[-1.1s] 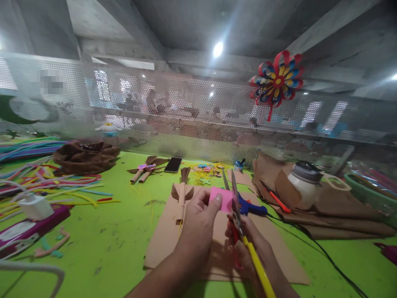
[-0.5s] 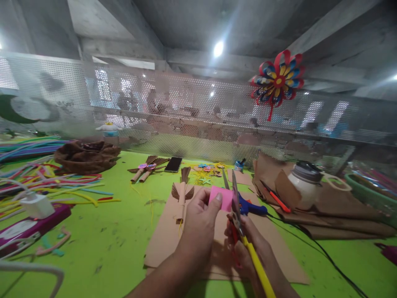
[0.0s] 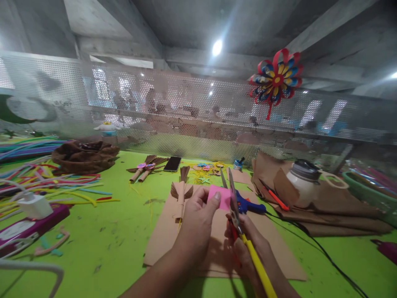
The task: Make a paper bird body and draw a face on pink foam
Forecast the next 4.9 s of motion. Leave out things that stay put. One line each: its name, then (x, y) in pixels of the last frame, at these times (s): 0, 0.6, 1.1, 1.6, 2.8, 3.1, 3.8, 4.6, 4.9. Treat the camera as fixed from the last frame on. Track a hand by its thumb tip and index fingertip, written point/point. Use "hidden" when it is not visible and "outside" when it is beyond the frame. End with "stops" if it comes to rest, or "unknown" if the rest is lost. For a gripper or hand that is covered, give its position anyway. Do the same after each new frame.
pink foam piece with rounded edge: (220, 198) (219, 197) (217, 197) (213, 197) (211, 197) (214, 197) (218, 199) stops
left hand: (223, 193)/(222, 200) (222, 192)/(225, 196) (220, 191)/(223, 196) (218, 188)/(217, 195) (219, 190)/(212, 194) (222, 192)/(216, 198) (226, 195)/(226, 204) stops
right hand: (234, 235)/(227, 221) (236, 235)/(227, 224) (235, 236)/(228, 225) (234, 237)/(227, 228) (239, 230)/(230, 222) (241, 227)/(232, 219) (237, 233)/(229, 228) stops

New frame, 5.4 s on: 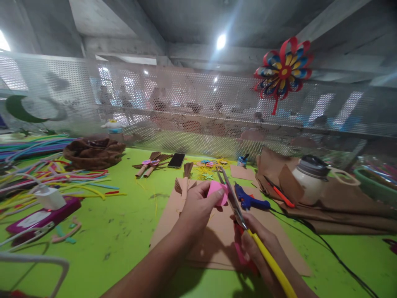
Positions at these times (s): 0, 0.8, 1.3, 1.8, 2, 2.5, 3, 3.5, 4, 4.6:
pink foam piece with rounded edge: (218, 194) (215, 190) (214, 189) (211, 188) (211, 188) (210, 187) (216, 190) (218, 192) stops
left hand: (228, 191)/(229, 198) (222, 190)/(225, 195) (221, 189)/(223, 194) (218, 187)/(217, 193) (219, 186)/(217, 194) (220, 185)/(215, 188) (224, 187)/(221, 192) (226, 189)/(226, 195) stops

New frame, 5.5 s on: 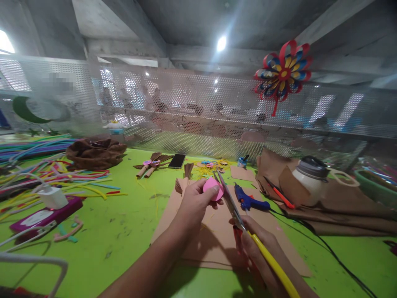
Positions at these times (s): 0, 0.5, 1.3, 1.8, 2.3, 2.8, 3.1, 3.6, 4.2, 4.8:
scissors with red and yellow handles: (244, 228) (244, 229) (243, 228) (247, 219) (246, 226) stops
pink foam piece with rounded edge: (213, 189) (213, 188) (212, 187) (213, 186) (218, 193) (221, 194) (220, 194) (218, 193) stops
left hand: (221, 188)/(221, 192) (221, 187)/(220, 191) (220, 187)/(219, 191) (225, 187)/(216, 190) (227, 189)/(225, 195) (228, 190)/(226, 196) (229, 190)/(227, 197) (227, 189)/(224, 196) (225, 189)/(222, 196) (222, 188)/(220, 195)
right hand: (239, 228)/(232, 228) (239, 228)/(231, 230) (240, 225)/(229, 232) (237, 232)/(233, 218) (240, 226)/(232, 226) (241, 225)/(232, 224) (241, 225)/(232, 226) stops

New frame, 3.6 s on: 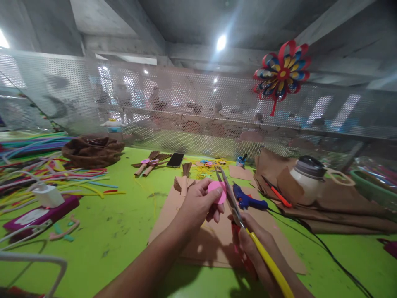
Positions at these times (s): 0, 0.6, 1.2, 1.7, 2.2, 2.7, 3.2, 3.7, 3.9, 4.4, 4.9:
scissors with red and yellow handles: (243, 225) (242, 226) (241, 226) (240, 228) (241, 229) (250, 222) (290, 235) (321, 253) (321, 258) (360, 271) (360, 271)
pink foam piece with rounded edge: (216, 192) (216, 192) (214, 191) (211, 190) (210, 188) (216, 192) (219, 195) (225, 205) (229, 212) (227, 202) (233, 215)
left hand: (225, 188)/(222, 195) (223, 189)/(220, 195) (220, 187)/(218, 194) (218, 186)/(216, 195) (217, 184)/(214, 193) (227, 193)/(221, 197) (220, 189)/(222, 201) (224, 203)/(221, 209) (229, 210)/(218, 215) (231, 205)/(227, 206) (231, 215)/(229, 216)
right hand: (238, 225)/(230, 225) (238, 226)/(230, 226) (238, 225)/(230, 227) (236, 227)/(230, 230) (235, 228)/(229, 231) (240, 214)/(236, 218) (284, 235)/(279, 221) (327, 256)/(318, 241) (314, 241)/(308, 231) (234, 204)/(236, 209) (239, 211)/(240, 216)

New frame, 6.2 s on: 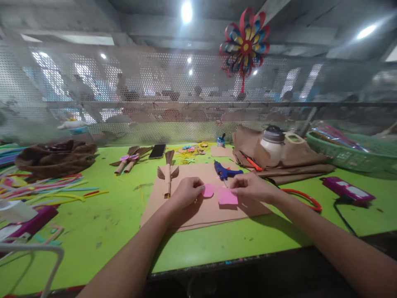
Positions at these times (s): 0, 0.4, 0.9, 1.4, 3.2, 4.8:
pink foam piece with rounded edge: (207, 191) (209, 197) (210, 194) (211, 194) (213, 199) (213, 199)
pink foam square: (228, 197) (231, 152) (221, 158) stops
small blue paint jar: (221, 142) (221, 142) (221, 142) (221, 142) (221, 142) (214, 135)
black and blue marker pen: (223, 137) (223, 137) (223, 137) (223, 137) (223, 137) (221, 130)
left hand: (205, 189)/(205, 193) (203, 196)/(207, 193) (205, 195)/(209, 194) (208, 191)/(208, 194) (213, 203)/(213, 199) (212, 205)/(211, 203)
right hand: (231, 192)/(233, 193) (229, 145)/(230, 143) (222, 152)/(222, 150) (218, 190)/(211, 187) (229, 170)/(227, 166) (216, 133)/(217, 132)

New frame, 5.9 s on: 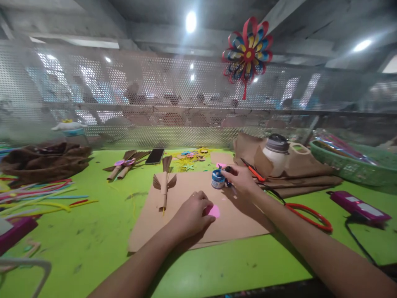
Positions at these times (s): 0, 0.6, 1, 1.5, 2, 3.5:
black and blue marker pen: (226, 171) (226, 169) (243, 172) (233, 184) (237, 185) (226, 192)
left hand: (213, 218)/(214, 211) (213, 219)/(214, 212) (213, 220)/(215, 210) (215, 219)/(217, 212) (216, 218)/(211, 219) (214, 218)/(208, 218)
right hand: (222, 171)/(221, 171) (223, 167)/(230, 174) (252, 161)/(250, 166) (242, 177)/(239, 181) (243, 177)/(240, 183) (231, 191)/(232, 196)

